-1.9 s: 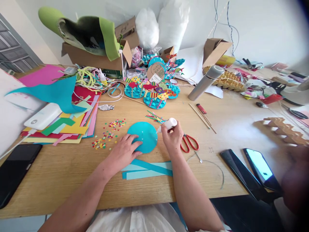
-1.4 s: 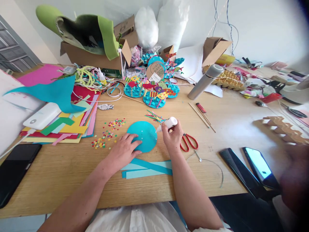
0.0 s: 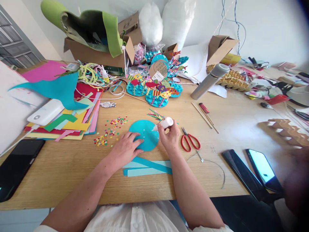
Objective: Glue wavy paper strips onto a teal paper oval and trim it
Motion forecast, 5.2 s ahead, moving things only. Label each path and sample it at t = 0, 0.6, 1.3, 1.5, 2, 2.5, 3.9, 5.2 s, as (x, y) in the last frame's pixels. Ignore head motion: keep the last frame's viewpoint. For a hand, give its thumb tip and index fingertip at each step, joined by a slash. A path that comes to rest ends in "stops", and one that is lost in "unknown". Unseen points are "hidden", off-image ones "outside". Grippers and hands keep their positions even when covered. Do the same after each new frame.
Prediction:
white glue bottle: (165, 124) (170, 123) (166, 131) (165, 131) (165, 131) (164, 131) (166, 115) (149, 118)
left hand: (142, 150)/(144, 141) (141, 150)/(144, 141) (141, 150)/(144, 141) (142, 150)/(144, 141) (142, 150)/(144, 141) (142, 151)/(144, 141) (139, 140)/(136, 138) (138, 144)/(138, 138)
right hand: (159, 124)/(163, 125) (164, 122)/(167, 121) (160, 132)/(163, 130) (158, 132)/(162, 130) (158, 132)/(161, 131) (158, 132)/(161, 131) (169, 111)/(170, 111) (144, 120)/(149, 116)

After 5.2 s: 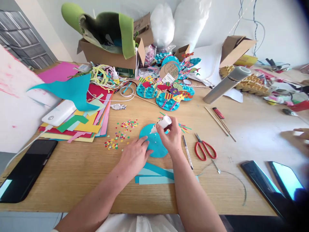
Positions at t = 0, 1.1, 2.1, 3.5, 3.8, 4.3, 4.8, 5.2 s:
white glue bottle: (163, 123) (153, 124) (149, 126) (152, 133) (151, 134) (150, 135) (171, 127) (172, 126)
left hand: (150, 150)/(149, 143) (149, 150)/(146, 144) (148, 152)/(145, 146) (147, 155)/(143, 150) (147, 155)/(142, 153) stops
right hand: (158, 125)/(163, 121) (149, 126)/(154, 121) (144, 128)/(149, 121) (147, 136)/(152, 129) (145, 138)/(150, 131) (145, 138)/(149, 131) (172, 126)/(178, 124) (173, 124)/(178, 123)

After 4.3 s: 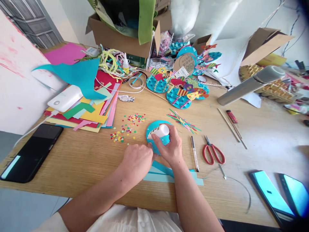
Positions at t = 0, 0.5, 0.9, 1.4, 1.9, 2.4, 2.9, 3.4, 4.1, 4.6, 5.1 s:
white glue bottle: (160, 132) (186, 127) (187, 126) (171, 125) (169, 125) (169, 125) (175, 129) (168, 131) (168, 131) (204, 132) (196, 135)
left hand: (153, 152)/(148, 150) (153, 153)/(148, 149) (154, 152)/(148, 149) (154, 154)/(152, 144) stops
right hand: (154, 135)/(159, 128) (188, 126)/(193, 124) (189, 124)/(193, 123) (165, 126)/(172, 123) (163, 126)/(170, 122) (163, 126)/(170, 122) (169, 130)/(175, 125) (162, 133)/(168, 128) (163, 133)/(168, 128) (205, 131)/(211, 128) (196, 132)/(203, 129)

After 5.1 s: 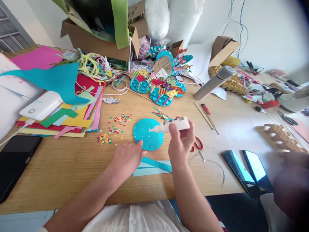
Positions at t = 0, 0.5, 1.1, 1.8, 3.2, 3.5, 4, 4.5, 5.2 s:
white glue bottle: (172, 126) (155, 131) (210, 145) (178, 116) (184, 119) stops
light blue paper strip: (146, 165) (146, 165) (146, 165) (146, 165) (157, 163) (156, 164) (161, 167) (163, 190) (189, 189)
teal paper strip: (158, 164) (158, 164) (158, 164) (158, 164) (151, 164) (152, 171) (151, 170) (157, 174) (157, 174)
left hand: (143, 151)/(140, 143) (142, 151)/(140, 144) (143, 151)/(140, 144) (139, 147)/(139, 145) (144, 177)/(149, 172) (139, 176)/(146, 175) (138, 177)/(145, 176) (160, 170)/(162, 169) (171, 173)/(171, 164)
right hand: (172, 124)/(178, 121) (151, 131)/(158, 127) (218, 145)/(213, 146) (181, 116)/(182, 117) (171, 164)/(170, 163) (171, 163)/(172, 166) (190, 164)/(189, 165) (187, 211)/(189, 213) (186, 171)/(181, 184)

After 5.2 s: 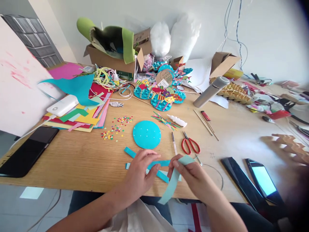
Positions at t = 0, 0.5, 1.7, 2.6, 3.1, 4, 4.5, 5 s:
light blue paper strip: (175, 177) (173, 142) (157, 140) (170, 131) (158, 125) (167, 125) (147, 126) (141, 128)
left hand: (161, 164)/(162, 158) (156, 158)/(151, 147) (155, 132)/(152, 135) (142, 153)/(143, 153) (137, 124)/(139, 122) (133, 125)/(136, 122) (129, 122)/(133, 121) (127, 128)/(135, 128)
right hand: (173, 162)/(170, 175) (160, 123)/(163, 130) (148, 142)/(155, 148) (166, 126)/(165, 129) (155, 124)/(159, 128) (162, 123)/(163, 125) (147, 126)/(150, 129) (141, 129)/(144, 131)

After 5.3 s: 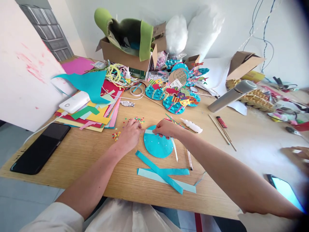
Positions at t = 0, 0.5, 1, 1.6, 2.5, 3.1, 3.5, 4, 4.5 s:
light blue paper strip: (152, 132) (151, 132) (152, 133) (151, 133) (154, 133) (164, 133) (160, 131) (157, 133) (158, 132)
left hand: (137, 132)/(145, 132) (138, 132)/(144, 133) (138, 132)/(144, 133) (140, 133)/(145, 135) (142, 136)/(145, 135) (144, 136)/(147, 135) (147, 138)/(147, 135) (145, 144)/(144, 142) (144, 143)/(144, 143)
right hand: (153, 133)/(157, 135) (154, 134)/(156, 136) (154, 134)/(157, 136) (154, 134)/(157, 136) (155, 131)/(161, 135) (163, 130)/(168, 134) (163, 128)/(169, 132) (160, 129)/(164, 131) (158, 130)/(165, 133)

